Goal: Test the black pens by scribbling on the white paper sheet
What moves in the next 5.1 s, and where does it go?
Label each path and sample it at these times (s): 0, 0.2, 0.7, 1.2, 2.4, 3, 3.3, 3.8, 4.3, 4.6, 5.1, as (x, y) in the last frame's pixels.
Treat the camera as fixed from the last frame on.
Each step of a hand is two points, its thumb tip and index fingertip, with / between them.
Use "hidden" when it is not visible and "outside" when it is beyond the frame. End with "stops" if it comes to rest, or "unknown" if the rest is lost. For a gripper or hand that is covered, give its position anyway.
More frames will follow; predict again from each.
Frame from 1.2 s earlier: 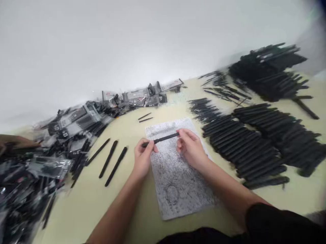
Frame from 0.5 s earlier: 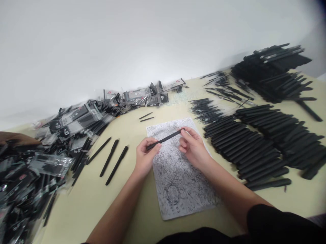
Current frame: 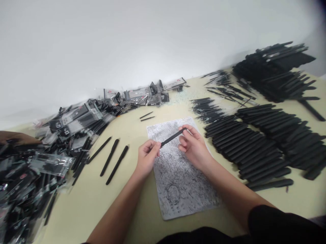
black pen barrel: (175, 136) (175, 136) (180, 137) (183, 138) (184, 135) (184, 136) (184, 136) (185, 137) (185, 134) stops
black pen cap with tip section: (156, 147) (158, 149) (161, 148) (160, 145) (162, 146) (162, 146) (161, 145) (161, 145) (162, 144) stops
left hand: (160, 142)/(158, 154) (159, 142)/(159, 156) (161, 142)/(159, 157) (167, 149)/(162, 145) (160, 143)/(159, 156) (155, 141)/(160, 156) (153, 141)/(159, 157) (151, 141)/(158, 156) (165, 147)/(159, 145) (162, 144)/(159, 146) (159, 143)/(157, 153)
right hand: (183, 131)/(184, 128) (183, 131)/(184, 128) (167, 145)/(168, 142) (167, 145)/(169, 141) (170, 141)/(171, 141) (169, 144)/(170, 141) (169, 145)/(170, 141) (169, 145)/(170, 140) (171, 141)/(171, 138) stops

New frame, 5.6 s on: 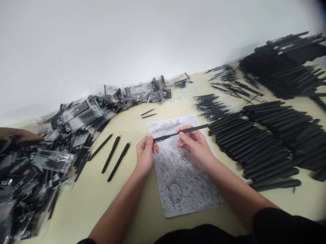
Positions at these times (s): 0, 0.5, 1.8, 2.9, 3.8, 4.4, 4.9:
black pen barrel: (194, 129) (197, 127) (196, 127) (193, 128) (191, 128) (185, 130) (186, 130)
black pen cap with tip section: (159, 139) (154, 138) (140, 136) (137, 142) (137, 134) (129, 96) (129, 99)
thin black pen refill: (171, 136) (164, 135) (147, 134) (144, 143) (143, 142) (137, 108) (135, 110)
left hand: (151, 135)/(152, 149) (145, 133)/(147, 147) (142, 136)/(138, 135) (139, 144)/(138, 136) (139, 137)/(139, 134) (133, 95)/(132, 94) (132, 101)/(130, 99)
right hand: (179, 133)/(180, 130) (183, 129)/(185, 128) (183, 129)/(184, 128) (178, 133)/(180, 132) (176, 134)/(176, 132) (172, 136)/(173, 134) (172, 137)/(173, 135)

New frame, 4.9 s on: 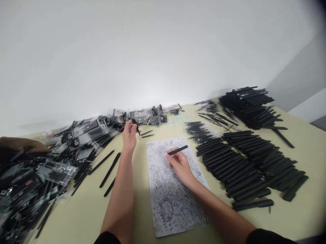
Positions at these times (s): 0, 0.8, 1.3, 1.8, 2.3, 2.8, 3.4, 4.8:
black pen cap with tip section: (134, 122) (137, 122) (137, 121) (141, 121) (143, 121) (152, 128) (162, 130) (138, 136)
thin black pen refill: (147, 132) (147, 132) (147, 132) (147, 132) (147, 132) hidden hidden (139, 136)
left hand: (137, 124)/(135, 122) (138, 124)/(137, 121) (139, 122)/(139, 120) (142, 123)/(141, 120) (144, 124)/(143, 120) (153, 130)/(156, 126) (162, 133)/(165, 129) (140, 138)/(138, 140)

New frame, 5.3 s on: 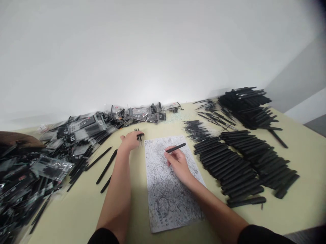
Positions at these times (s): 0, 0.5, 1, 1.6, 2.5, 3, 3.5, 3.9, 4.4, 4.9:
black pen barrel: (176, 148) (176, 148) (174, 148) (168, 154) (198, 151) (198, 136) (198, 129) (200, 126) (197, 122) (165, 140)
black pen cap with tip section: (140, 135) (135, 134) (137, 131) (161, 132) (156, 131) (156, 148) (157, 149) (154, 148) stops
left hand: (135, 143)/(144, 135) (136, 137)/(136, 135) (138, 135)/(139, 132) (163, 134)/(163, 132) (161, 132)/(159, 130) (157, 144)/(157, 144) (157, 146)/(158, 145) (155, 145)/(156, 145) (154, 144)/(156, 145) (160, 149)/(158, 148)
right hand: (165, 153)/(166, 151) (165, 153)/(166, 151) (163, 153)/(164, 151) (160, 156)/(157, 155) (190, 143)/(185, 154) (206, 131)/(196, 125) (201, 131)/(196, 130) (200, 132)/(200, 130) (191, 126)/(197, 127) (153, 141)/(153, 145)

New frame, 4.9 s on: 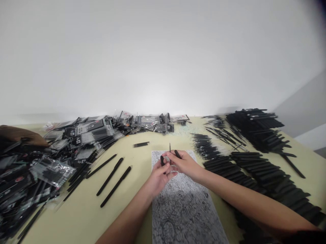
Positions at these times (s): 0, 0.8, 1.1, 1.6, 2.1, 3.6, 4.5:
black pen barrel: (178, 155) (185, 154) (182, 157) (181, 157) (181, 157) (197, 188) (195, 180)
black pen cap with tip section: (162, 161) (168, 167) (168, 167) (170, 170) (170, 169) (164, 166) (164, 164)
pen refill with clear end: (170, 150) (179, 160) (176, 164) (177, 169) (176, 169) (168, 157) (185, 159)
left hand: (171, 164)/(167, 161) (182, 171)/(170, 170) (181, 170)/(170, 172) (185, 176)/(172, 175) (185, 177)/(171, 175) (176, 167)/(166, 171) (163, 157)/(167, 161)
right hand: (165, 154)/(163, 157) (175, 150)/(172, 149) (174, 152)/(172, 152) (175, 158)/(176, 159) (174, 159)/(174, 159) (184, 186)/(185, 189) (187, 170)/(191, 180)

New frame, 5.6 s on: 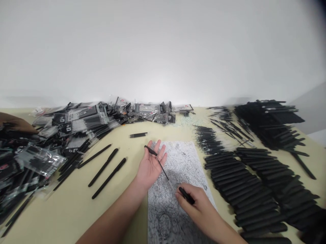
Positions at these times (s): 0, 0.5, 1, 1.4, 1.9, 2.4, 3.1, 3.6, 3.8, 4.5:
black pen barrel: (186, 196) (188, 196) (191, 193) (193, 190) (193, 187) (191, 193) (189, 194) (191, 182) (191, 181) (190, 167)
black pen cap with tip section: (151, 150) (152, 150) (158, 153) (170, 152) (176, 159) (173, 156) (172, 152) (155, 146) (156, 147) (148, 147)
pen refill with clear end: (165, 174) (166, 174) (169, 172) (176, 170) (176, 176) (178, 174) (176, 170) (167, 160) (170, 162) (163, 153)
left hand: (148, 147)/(151, 141) (148, 147)/(152, 140) (156, 148)/(162, 145) (177, 162)/(179, 168) (181, 167)/(179, 177) (179, 165)/(179, 174) (174, 158)/(181, 170) (164, 150)/(168, 153) (165, 151)/(169, 152) (158, 149)/(161, 148)
right hand: (176, 193)/(185, 204) (177, 194)/(187, 205) (179, 188)/(184, 200) (184, 186)/(182, 191) (188, 186)/(182, 180) (179, 195)/(177, 186) (179, 192)/(175, 187) (187, 180)/(183, 174) (187, 179)/(182, 173) (198, 175)/(200, 172)

